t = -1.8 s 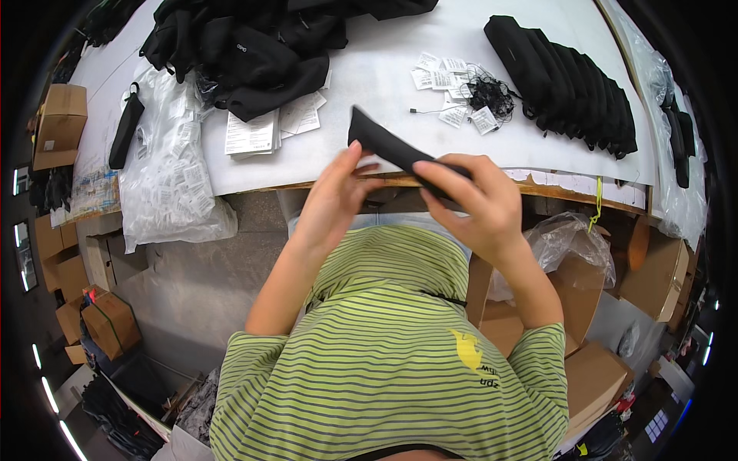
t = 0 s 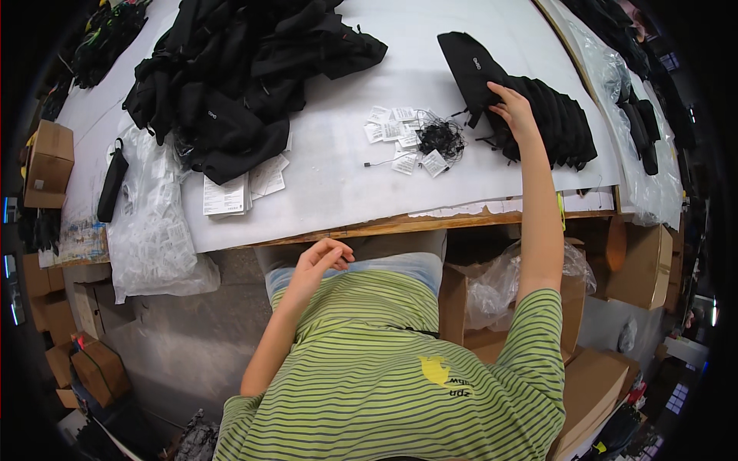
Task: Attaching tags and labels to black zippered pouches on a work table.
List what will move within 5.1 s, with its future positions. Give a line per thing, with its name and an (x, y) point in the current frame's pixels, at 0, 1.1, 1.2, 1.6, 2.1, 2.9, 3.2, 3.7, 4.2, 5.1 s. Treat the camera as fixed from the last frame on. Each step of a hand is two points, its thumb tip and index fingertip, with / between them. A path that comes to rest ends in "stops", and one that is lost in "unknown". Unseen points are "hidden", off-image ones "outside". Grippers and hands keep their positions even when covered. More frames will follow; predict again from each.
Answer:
black zippered pouch: (472, 71) (475, 110) stops
black hang tag with white leaflet: hidden hidden hidden (228, 190) (226, 188) (250, 233) (285, 223) (327, 227) (325, 237) (363, 233)
black tag string: (381, 163) (381, 163) (381, 162) (372, 119) (421, 91) (390, 153) (388, 155) (349, 213) (342, 222) (363, 215)
left hand: (338, 249)/(348, 251) (240, 199)/(227, 191) (238, 196)/(216, 186) (227, 192)/(199, 185) (214, 190)/(198, 183) (238, 228)/(231, 211) (307, 229)/(288, 205) (340, 229)/(336, 219) (335, 237)/(334, 230) (285, 130)/(280, 125)
right hand: (490, 84)/(489, 85) (414, 159)/(417, 149) (393, 164)/(399, 157) (392, 123)/(397, 121) (434, 89)/(442, 87) (410, 162)/(416, 158) (392, 159)/(400, 156) (360, 213)/(365, 214) (354, 224)/(359, 219) (370, 222)/(374, 227)

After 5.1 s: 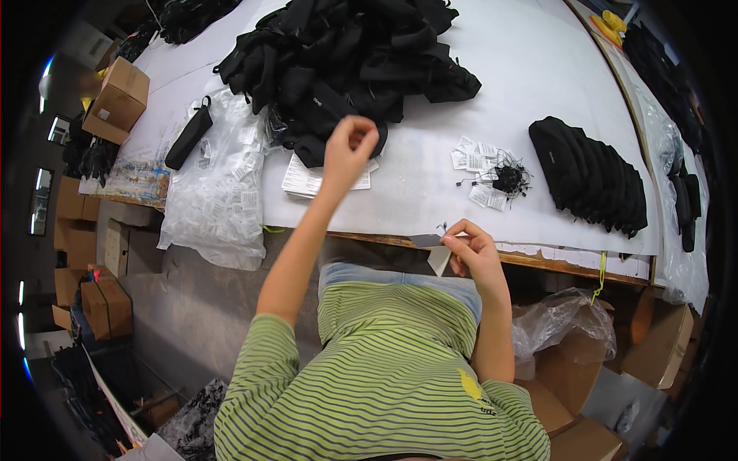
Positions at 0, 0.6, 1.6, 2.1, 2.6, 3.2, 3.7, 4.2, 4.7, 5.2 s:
black zippered pouch: hidden hidden (388, 184) (386, 189) (387, 189) (387, 189) (387, 189) (387, 189) (411, 209) (420, 215)
black hang tag with white leaflet: (432, 248) (452, 273) (419, 254) (414, 259) (430, 258) hidden hidden hidden (437, 265) (437, 265)
black tag string: (444, 229) (466, 261) (422, 241) (417, 254) (437, 253) (437, 254) (436, 254) (431, 264) hidden hidden
left hand: (380, 138)/(375, 132) (421, 60)/(435, 46) (412, 243)/(409, 234) (411, 255)/(409, 249) (420, 251)/(421, 252) (432, 260)/(429, 262) (429, 260)/(426, 262) (425, 268)/(421, 263) (393, 208)/(391, 199) (405, 228)/(408, 211)
right hand: (443, 239)/(444, 244) (464, 266)/(466, 270) (428, 248)/(429, 243) (422, 264)/(422, 258) (456, 249)/(460, 247) (442, 250)/(441, 259) (441, 250)/(441, 259) (435, 261)/(438, 266) (418, 224)/(427, 203) (444, 225)/(442, 215)

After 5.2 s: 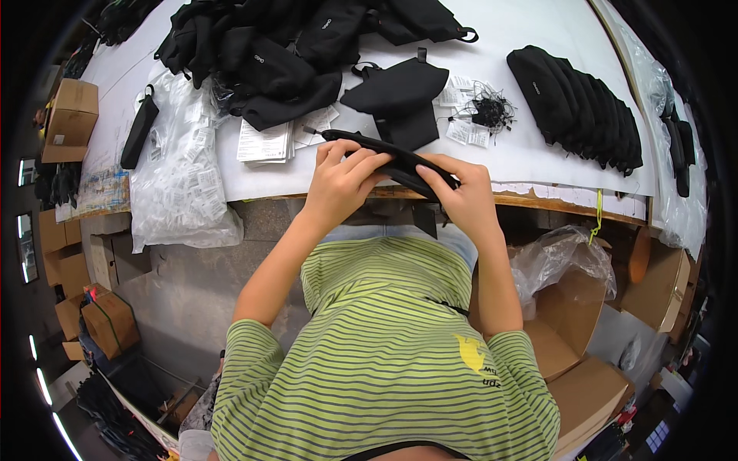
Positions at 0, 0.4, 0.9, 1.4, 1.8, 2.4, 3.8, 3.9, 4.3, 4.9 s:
black zippered pouch: (392, 161) (382, 174) (349, 184) (389, 239) (407, 238) (431, 243) (437, 200) (445, 213) (440, 213) (409, 170)
black hang tag with white leaflet: (426, 219) (441, 232) (494, 195) (456, 168) (480, 172) hidden hidden hidden hidden hidden
left hand: (380, 176)/(380, 157) (361, 191)/(362, 179) (332, 195)/(324, 185) (375, 251)/(362, 232) (386, 258)/(379, 236) (458, 167)/(453, 158) (437, 184)/(436, 171) (447, 198)/(447, 188) (443, 194)/(445, 187) (383, 146)/(392, 140)
right hand: (424, 169)/(420, 158) (429, 223)/(433, 161) (496, 196)/(489, 180) (456, 163)/(436, 166) (484, 164)/(478, 177) (447, 272)/(457, 261) (494, 182)/(467, 171) (503, 174)/(483, 157) (481, 173)/(488, 169) (440, 225)/(449, 206)

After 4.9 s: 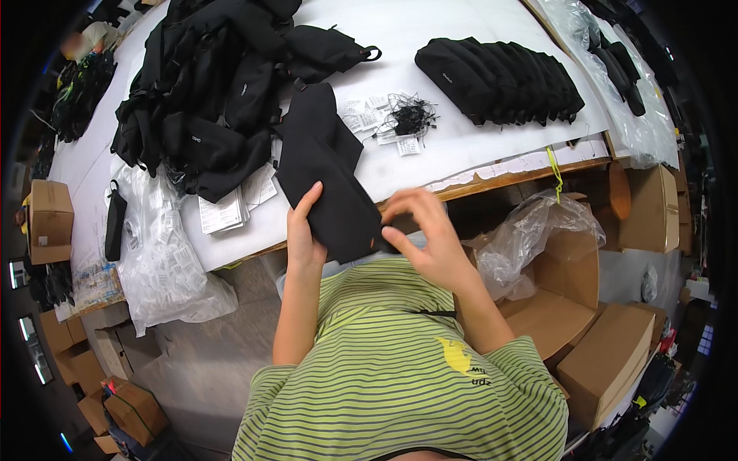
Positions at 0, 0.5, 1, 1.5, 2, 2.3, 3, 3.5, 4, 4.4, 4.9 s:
stacked row of black pouches: (507, 84) (507, 84) (507, 84) (507, 84) (507, 84) (507, 84) (495, 78) (466, 38) outside stops
black zippered pouch: (334, 202) (362, 195) (351, 199) (354, 209) (451, 64) (450, 62) (458, 42) outside outside outside outside
left hand: (317, 187)/(325, 178) (330, 187)/(295, 154) (300, 186)/(298, 185) (314, 199)/(311, 193) (416, 116)/(404, 97) (447, 77)/(416, 75) (474, 84)/(431, 80) (438, 32)/(411, 32) outside outside (372, 81)/(385, 88)
right hand: (384, 240)/(386, 220) (410, 202)/(414, 164) (436, 172)/(427, 157) (405, 188)/(407, 172) (463, 108)/(477, 94) (461, 107)/(475, 86) (542, 96)/(546, 94) (511, 52)/(514, 55) outside outside (384, 125)/(387, 115)

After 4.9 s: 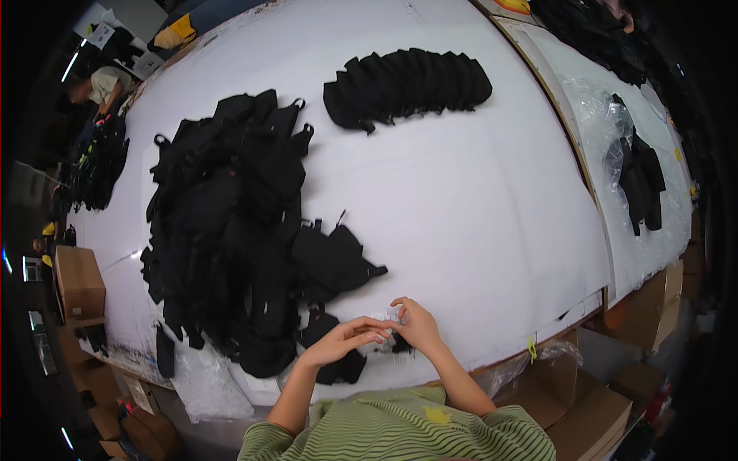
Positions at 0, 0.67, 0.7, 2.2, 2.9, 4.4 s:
black hang tag with white leaflet: hidden (268, 377) (265, 374) (312, 413) (321, 413) (345, 415)
black tag string: hidden hidden hidden hidden (427, 333) (359, 405)
left hand: (375, 332)/(388, 324) (266, 368)/(266, 364) (262, 366)/(257, 361) (320, 411)/(314, 403) (327, 411)/(320, 401) (353, 411)/(349, 407)
right hand: (389, 319)/(393, 305) (394, 331)/(396, 328) (387, 334)/(390, 331) (340, 404)/(343, 401) (428, 335)/(430, 331) (361, 408)/(362, 398)

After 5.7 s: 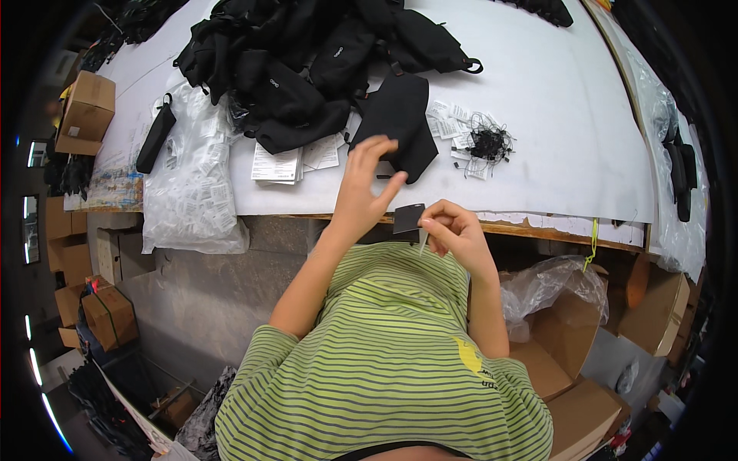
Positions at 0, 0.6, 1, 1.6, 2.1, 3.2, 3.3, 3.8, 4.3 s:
black zippered pouch: (392, 114) (381, 90) (339, 154) stops
black zippered pouch: (417, 153) (394, 88) (386, 160) (389, 160) (384, 163) (384, 163) (384, 163) (383, 170) (391, 191)
black hang tag with white leaflet: (409, 220) (429, 224) (443, 227) (396, 236) (400, 243) (411, 234) (412, 234) (414, 237) (424, 255)
black tag string: (422, 210) (442, 217) (455, 217) (402, 220) (401, 220) (411, 226) (411, 226) hidden hidden
left hand: (404, 178)/(399, 159) (358, 101)/(356, 95) (351, 122)/(349, 113) (394, 225)/(391, 219) (364, 210)/(364, 207) (406, 233)/(400, 235) (410, 233)/(403, 234) (419, 261)/(412, 253) (382, 211)/(386, 190)
right hand: (425, 221)/(423, 224) (444, 228)/(441, 230) (454, 229)/(453, 229) (411, 231)/(415, 225) (428, 223)/(429, 217) (413, 221)/(417, 231) (414, 222)/(421, 233) (389, 209)/(400, 181) (418, 208)/(417, 198)

